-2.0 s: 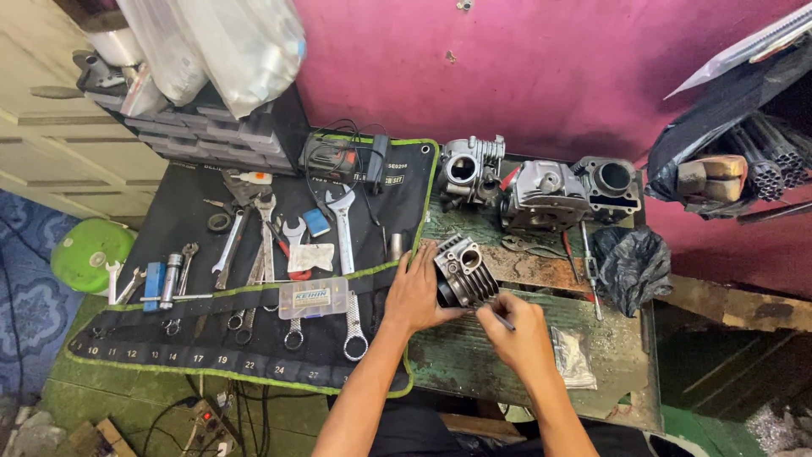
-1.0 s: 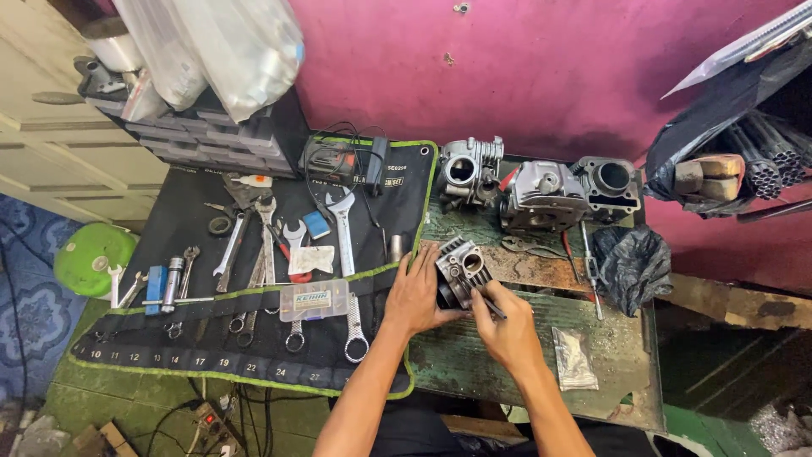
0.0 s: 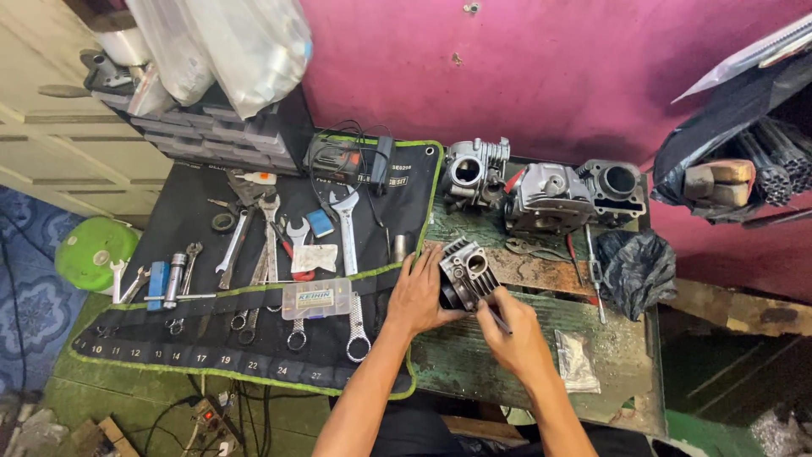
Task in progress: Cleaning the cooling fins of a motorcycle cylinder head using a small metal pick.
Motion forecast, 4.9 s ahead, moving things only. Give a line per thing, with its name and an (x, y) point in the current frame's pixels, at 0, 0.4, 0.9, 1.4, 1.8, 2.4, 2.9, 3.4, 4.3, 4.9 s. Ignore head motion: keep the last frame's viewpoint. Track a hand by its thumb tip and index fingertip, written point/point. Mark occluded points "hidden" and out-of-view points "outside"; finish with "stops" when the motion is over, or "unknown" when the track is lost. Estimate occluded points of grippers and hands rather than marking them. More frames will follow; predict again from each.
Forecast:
right hand: (479, 308)/(491, 318) (478, 308)/(480, 310) (480, 310)/(487, 313) (480, 321)/(471, 310) (478, 308)/(478, 293) (481, 299)/(478, 285) (484, 302)/(480, 305) (479, 298)/(478, 310) (485, 294)/(480, 300) (484, 307)/(479, 294)

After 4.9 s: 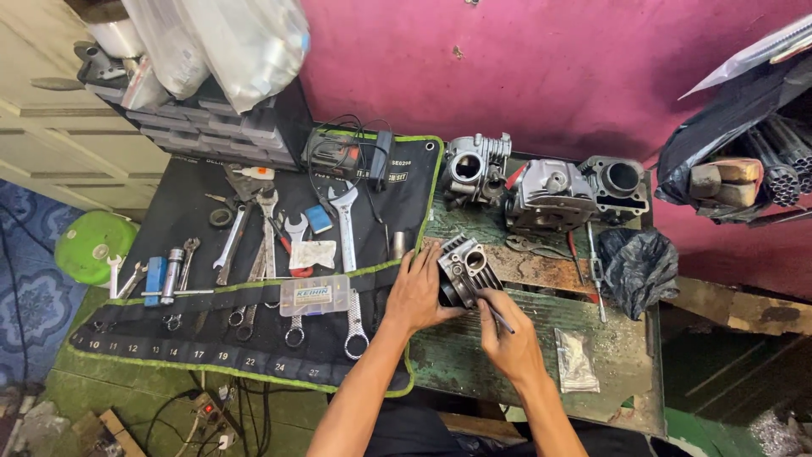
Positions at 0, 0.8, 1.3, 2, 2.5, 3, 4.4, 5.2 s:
small metal pick: (496, 312) (498, 328) (496, 330) (488, 331) (488, 324) (487, 325) (494, 328) (489, 322)
right hand: (482, 306)/(478, 293) (481, 316)/(472, 305) (477, 323)/(468, 314) (477, 325)/(471, 315) (474, 316)/(469, 307) (471, 314)/(469, 300) (479, 317)/(475, 316) (471, 313)/(474, 310)

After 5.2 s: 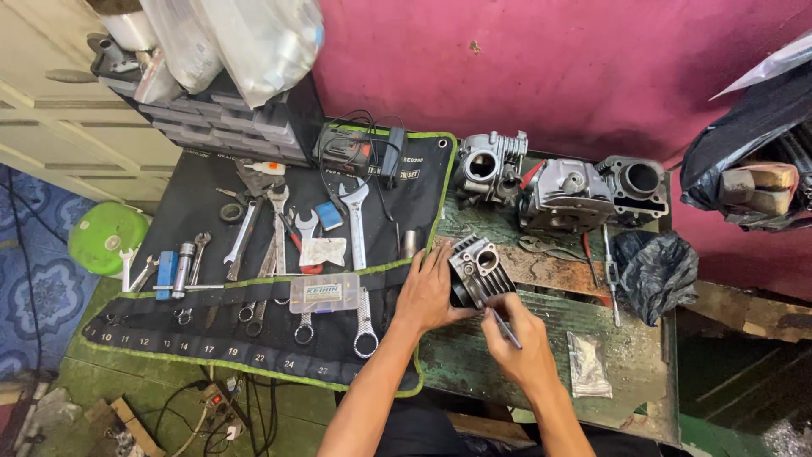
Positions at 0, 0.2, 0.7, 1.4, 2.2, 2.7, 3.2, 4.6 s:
small metal pick: (504, 326) (501, 313) (498, 323) (501, 321) (502, 344) (508, 348) (504, 338) (504, 344)
right hand: (484, 317)/(488, 314) (483, 307)/(488, 309) (482, 313)/(492, 322) (483, 312)/(489, 319) (487, 331)/(496, 339) (489, 335)/(503, 343) (489, 329)/(486, 319) (487, 336)/(496, 341)

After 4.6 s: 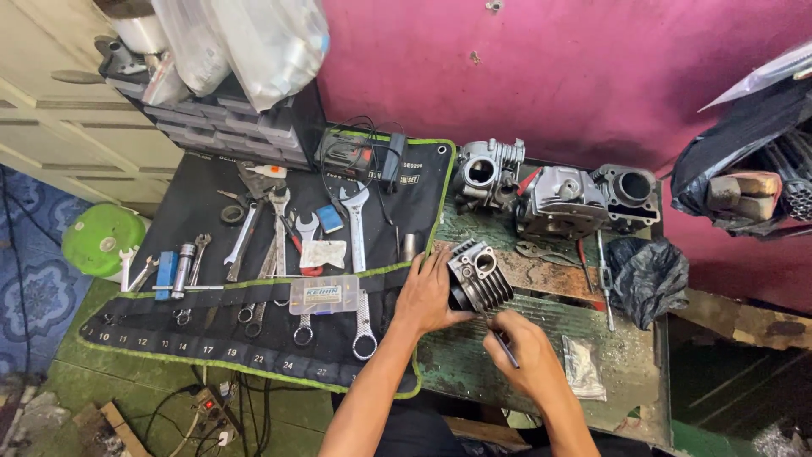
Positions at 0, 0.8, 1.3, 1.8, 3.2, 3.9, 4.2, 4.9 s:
small metal pick: (502, 344) (498, 334) (508, 341) (506, 342) (515, 328) (536, 346) (526, 329) (522, 317)
right hand: (486, 336)/(495, 341) (479, 328)/(479, 326) (492, 334)/(497, 336) (491, 338)/(492, 332) (497, 319)/(495, 311) (517, 338)/(521, 344) (505, 317)/(504, 314) (503, 300)/(498, 307)

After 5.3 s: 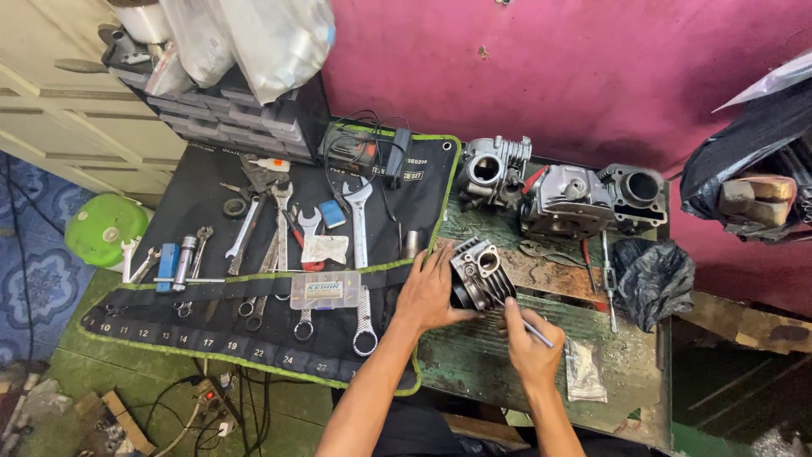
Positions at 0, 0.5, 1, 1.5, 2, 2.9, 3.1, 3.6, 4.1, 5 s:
small metal pick: (528, 328) (521, 308) (518, 338) (520, 336) (516, 314) (520, 317) (524, 337) (520, 334) (516, 322) (520, 317)
right hand: (510, 306)/(499, 321) (506, 285)/(512, 326) (504, 319)/(504, 309) (504, 329)/(505, 325) (503, 309)/(497, 301) (506, 311)/(499, 304) (511, 326)/(502, 320) (511, 334)/(520, 349) (506, 324)/(498, 315) (506, 312)/(499, 304)

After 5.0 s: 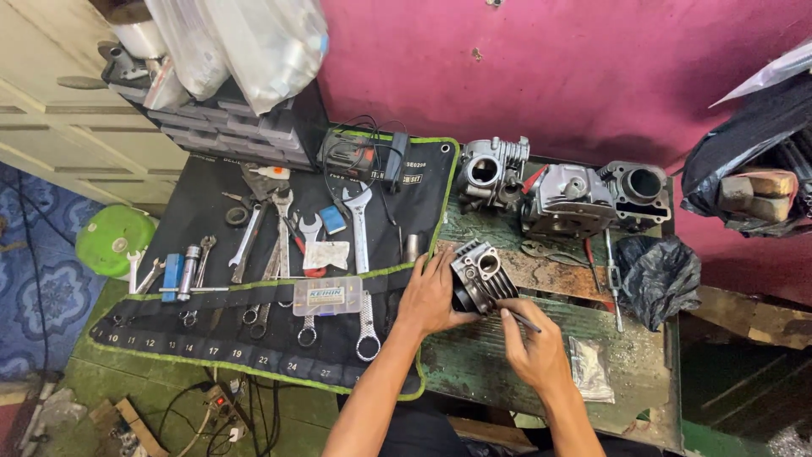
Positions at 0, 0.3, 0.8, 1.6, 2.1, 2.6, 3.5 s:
small metal pick: (519, 319) (526, 323) (519, 314) (526, 311) (523, 329) (548, 349) (520, 334)
right hand: (505, 314)/(498, 307) (513, 323)/(508, 322) (506, 315)/(501, 308) (510, 307)/(505, 295) (509, 324)/(505, 310) (532, 342)/(528, 332) (505, 327)/(505, 310)

